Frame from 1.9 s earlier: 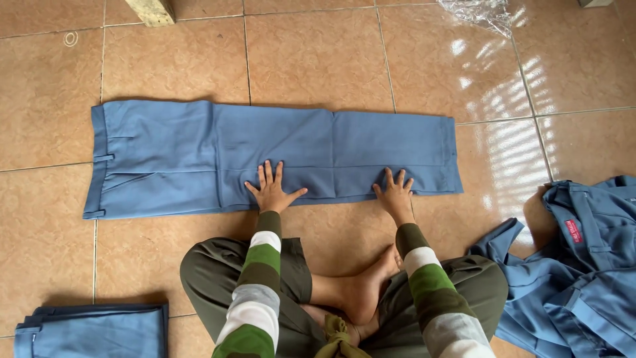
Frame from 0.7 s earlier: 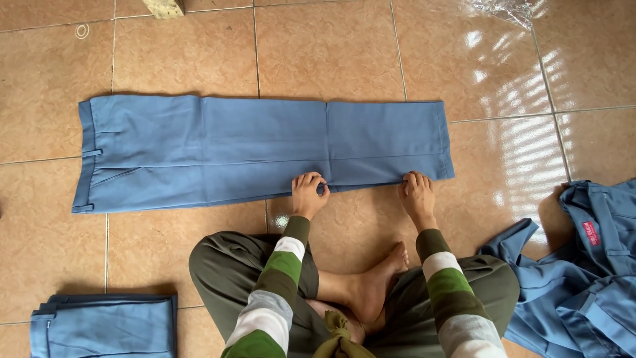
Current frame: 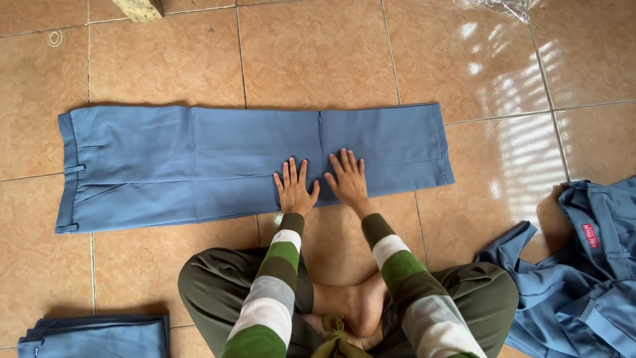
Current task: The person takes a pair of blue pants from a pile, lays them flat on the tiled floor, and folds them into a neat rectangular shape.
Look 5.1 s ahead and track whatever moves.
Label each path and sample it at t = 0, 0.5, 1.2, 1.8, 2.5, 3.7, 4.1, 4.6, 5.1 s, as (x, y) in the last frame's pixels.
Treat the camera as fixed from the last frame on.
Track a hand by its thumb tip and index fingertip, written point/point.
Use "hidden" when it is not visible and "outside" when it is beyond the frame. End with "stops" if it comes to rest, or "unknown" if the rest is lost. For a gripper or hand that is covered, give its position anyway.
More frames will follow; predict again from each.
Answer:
blue pants: (253, 162) (253, 162) (253, 162) (255, 163) (232, 162) (230, 165) (277, 162) (293, 164) (278, 162)
left hand: (316, 181)/(304, 160) (315, 181)/(303, 158) (315, 182)/(302, 159) (315, 182)/(301, 160) (314, 183)/(300, 161) (311, 184)/(304, 164) (299, 184)/(293, 165) (302, 192)/(288, 171) (303, 193)/(288, 172)
right hand: (327, 174)/(332, 155) (396, 155)/(406, 137) (313, 164)/(310, 142) (429, 143)/(453, 137) (365, 152)/(377, 139) (341, 160)/(351, 143) (390, 160)/(400, 143) (412, 160)/(423, 145) (351, 149)/(358, 141)

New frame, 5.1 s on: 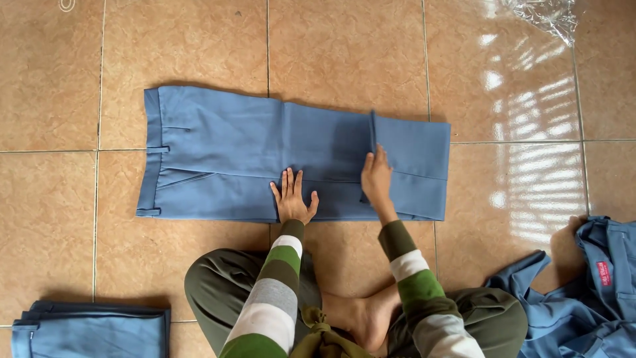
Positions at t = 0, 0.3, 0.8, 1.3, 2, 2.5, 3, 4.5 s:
blue pants: (292, 159) (282, 157) (279, 158) (278, 158) (277, 159) (277, 159) (279, 161) (257, 162)
left hand: (314, 193)/(301, 170) (311, 193)/(297, 170) (301, 193)/(293, 173) (313, 191)/(307, 178) stops
right hand: (370, 154)/(376, 146) (313, 156)/(321, 145) (300, 158)/(305, 148) (325, 173)/(332, 153) (385, 173)/(395, 153) (309, 180)/(306, 158) (395, 137)/(414, 124) (348, 183)/(354, 165)

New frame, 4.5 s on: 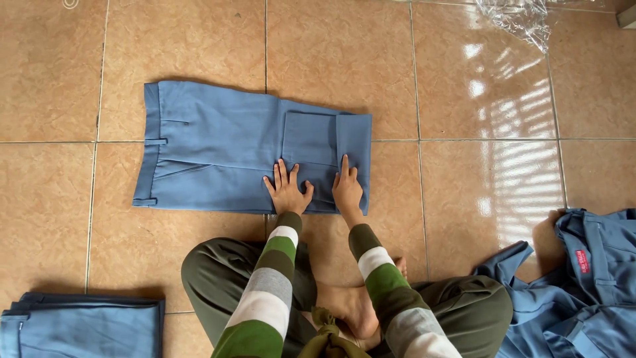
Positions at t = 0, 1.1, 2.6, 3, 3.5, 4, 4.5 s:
blue pants: (253, 152) (356, 167) (314, 160) (313, 159) (312, 160) (336, 150) (338, 151)
left hand: (306, 182)/(296, 163) (307, 184)/(290, 162) (279, 182)/(270, 166) (258, 169)/(261, 172) (269, 159)/(253, 140) (333, 191)/(317, 169) (323, 186)/(308, 163)
right hand: (340, 174)/(346, 156) (439, 188)/(442, 167) (277, 166)/(280, 156) (324, 171)/(328, 158) (345, 183)/(361, 157) (329, 191)/(353, 199) (343, 186)/(354, 166)

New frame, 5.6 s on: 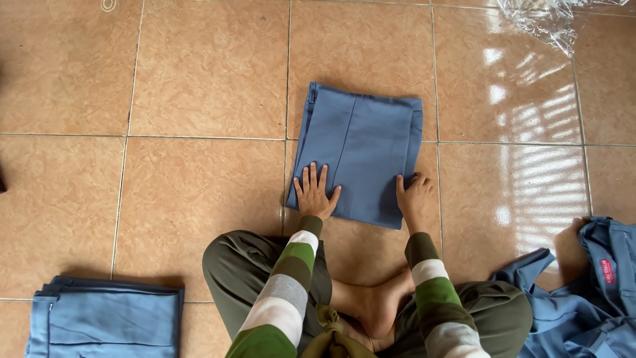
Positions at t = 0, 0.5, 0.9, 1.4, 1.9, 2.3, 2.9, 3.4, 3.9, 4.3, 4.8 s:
blue pants: (358, 154) (360, 155) (447, 138) (371, 165) (366, 167) (366, 167) (366, 167) (360, 169) (371, 175) (361, 164) (279, 153)
left hand: (339, 186)/(325, 165) (342, 188)/(329, 166) (427, 197)/(425, 186) (320, 161)/(313, 152) (356, 194)/(344, 169) (330, 160)/(311, 140) (336, 172)/(320, 150) (308, 162)/(287, 161) (335, 156)/(323, 159) (317, 144)/(306, 153) (223, 155)/(231, 159)
right hand: (397, 174)/(416, 175) (388, 170)/(402, 164) (420, 158)/(436, 136) (318, 184)/(324, 152) (377, 197)/(391, 177) (401, 177)/(420, 161) (390, 179)/(405, 162) (400, 175)/(410, 180) (403, 170)/(410, 173) (398, 154)/(405, 154) (312, 136)/(327, 130)

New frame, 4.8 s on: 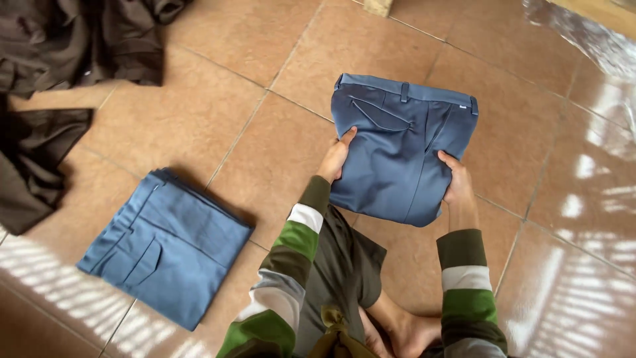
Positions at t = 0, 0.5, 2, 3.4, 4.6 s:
blue pants: (397, 149) (276, 155) (178, 235) (189, 220) (189, 220)
left hand: (355, 127)/(352, 135) (226, 159)/(228, 161) (188, 256)/(157, 254) (189, 254)/(151, 257) (188, 252)/(161, 251)
right hand: (437, 148)/(445, 152) (306, 139)/(322, 133) (192, 246)/(183, 224) (235, 184)/(241, 163) (245, 184)/(250, 159)

